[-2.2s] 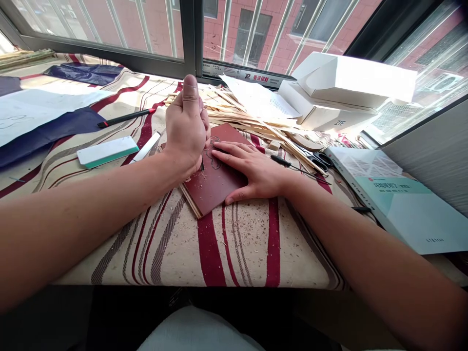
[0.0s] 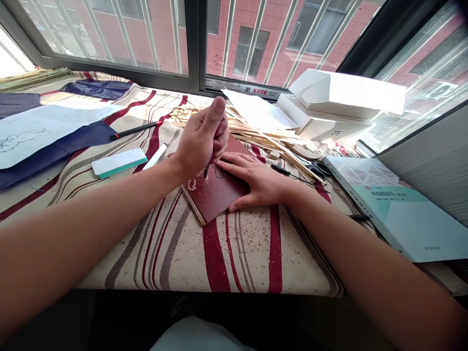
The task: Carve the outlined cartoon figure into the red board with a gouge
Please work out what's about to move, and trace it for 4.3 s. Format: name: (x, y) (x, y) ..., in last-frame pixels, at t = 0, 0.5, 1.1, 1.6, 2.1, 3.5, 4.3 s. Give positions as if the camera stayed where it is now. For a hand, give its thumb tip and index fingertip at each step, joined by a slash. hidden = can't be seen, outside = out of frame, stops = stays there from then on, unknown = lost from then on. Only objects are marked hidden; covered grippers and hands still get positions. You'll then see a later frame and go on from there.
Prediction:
left hand: (224, 85)/(216, 133) (213, 89)/(215, 129) (240, 103)/(230, 136) (207, 85)/(207, 130) (222, 97)/(220, 132) (220, 92)/(219, 133) (242, 104)/(231, 138)

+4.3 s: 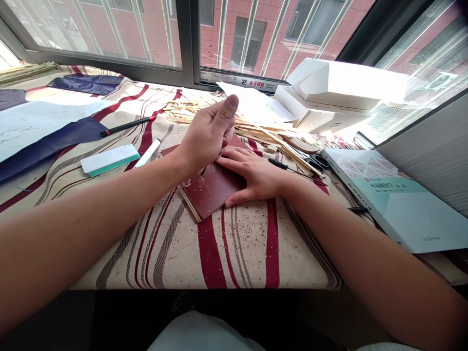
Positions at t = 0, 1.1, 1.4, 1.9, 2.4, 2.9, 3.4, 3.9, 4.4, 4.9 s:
left hand: (235, 95)/(225, 131) (221, 74)/(210, 124) (189, 78)/(195, 123) (209, 86)/(212, 125) (200, 81)/(202, 124) (237, 74)/(216, 132) (243, 100)/(226, 137) (242, 97)/(229, 133) (210, 71)/(204, 126) (186, 82)/(195, 124)

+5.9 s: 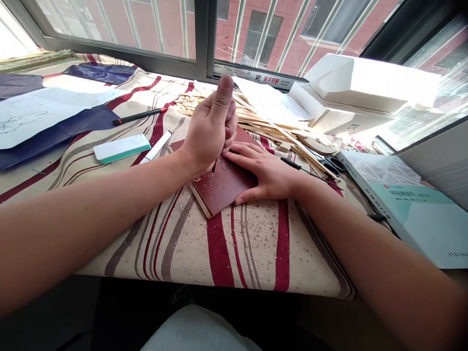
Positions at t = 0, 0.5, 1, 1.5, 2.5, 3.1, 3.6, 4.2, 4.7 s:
red wooden board: (221, 179) (219, 175) (217, 174) (214, 175) (228, 180) stops
wooden-handled gouge: (214, 168) (212, 159) (212, 148) (212, 144) (227, 164) (226, 166) (227, 159) (228, 150) (228, 164)
left hand: (230, 60)/(221, 118) (231, 66)/(225, 116) (222, 65)/(220, 119) (226, 60)/(220, 121) (246, 70)/(242, 125) (236, 60)/(229, 121) (257, 63)/(241, 130) (237, 68)/(236, 123) (257, 65)/(244, 131)
right hand: (236, 206)/(217, 154) (231, 204)/(217, 153) (225, 210)/(218, 158) (210, 224)/(215, 164) (245, 204)/(229, 158) (245, 206)/(229, 155) (246, 206)/(229, 154) (248, 207)/(228, 157) (247, 207)/(229, 161)

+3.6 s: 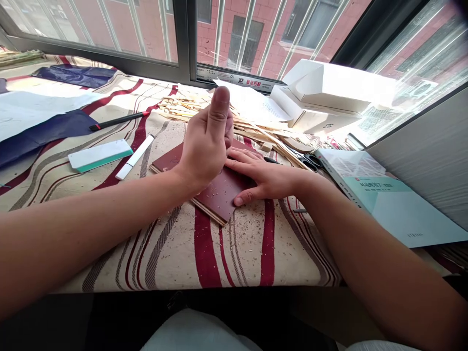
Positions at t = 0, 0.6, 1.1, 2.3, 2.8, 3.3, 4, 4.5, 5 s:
red wooden board: (216, 186) (213, 183) (213, 185) (214, 190) (212, 190) (214, 187) (208, 175) (196, 170) (201, 171)
wooden-handled gouge: (210, 162) (209, 153) (210, 167) hidden (216, 179) (217, 150) (247, 152) (251, 145) (268, 103)
left hand: (229, 71)/(220, 133) (212, 74)/(215, 127) (230, 72)/(222, 134) (245, 70)/(221, 134) (245, 93)/(227, 137) (240, 65)/(229, 139) (211, 147)/(212, 137) (192, 128)/(191, 119) unknown
right hand: (232, 207)/(215, 156) (234, 207)/(214, 160) (233, 208)/(214, 163) (215, 230)/(211, 163) (216, 230)/(210, 169) (212, 183)/(214, 167) (247, 164)/(256, 173) (246, 151)/(245, 163) (255, 123)/(259, 133)

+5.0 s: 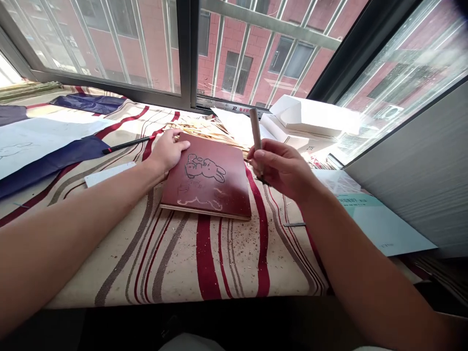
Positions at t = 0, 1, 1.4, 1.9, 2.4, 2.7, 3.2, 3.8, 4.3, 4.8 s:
red wooden board: (201, 190) (210, 192) (210, 193) (209, 192) (212, 192) (212, 192) (211, 190) (212, 192) stops
wooden-handled gouge: (257, 139) (220, 181) (218, 183) (221, 180) (223, 159) (226, 159) (223, 157) (221, 182) stops
right hand: (247, 155)/(251, 160) (210, 117)/(223, 153) (199, 115)/(215, 152) (209, 123)/(221, 152) (226, 135)/(209, 140) (220, 167)/(217, 162) (220, 163)/(214, 160) (220, 163)/(215, 161) (221, 162)/(216, 158) (216, 163)/(214, 159)

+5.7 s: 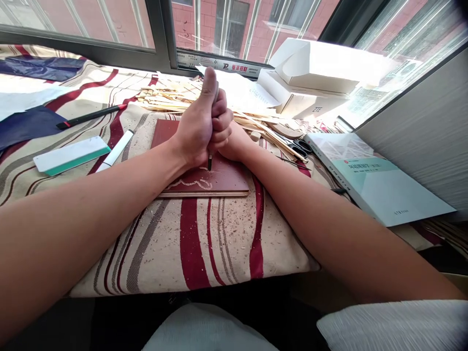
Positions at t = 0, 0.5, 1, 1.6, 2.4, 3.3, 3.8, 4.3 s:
wooden-handled gouge: (211, 156) (208, 160) (213, 156) (205, 159) (206, 166) (206, 162) (205, 159) (190, 154)
left hand: (222, 52)/(215, 112) (186, 61)/(196, 112) (220, 18)/(213, 113) (213, 38)/(209, 118) (202, 32)/(204, 114) (233, 44)/(220, 125) (214, 55)/(211, 119) (190, 55)/(193, 111)

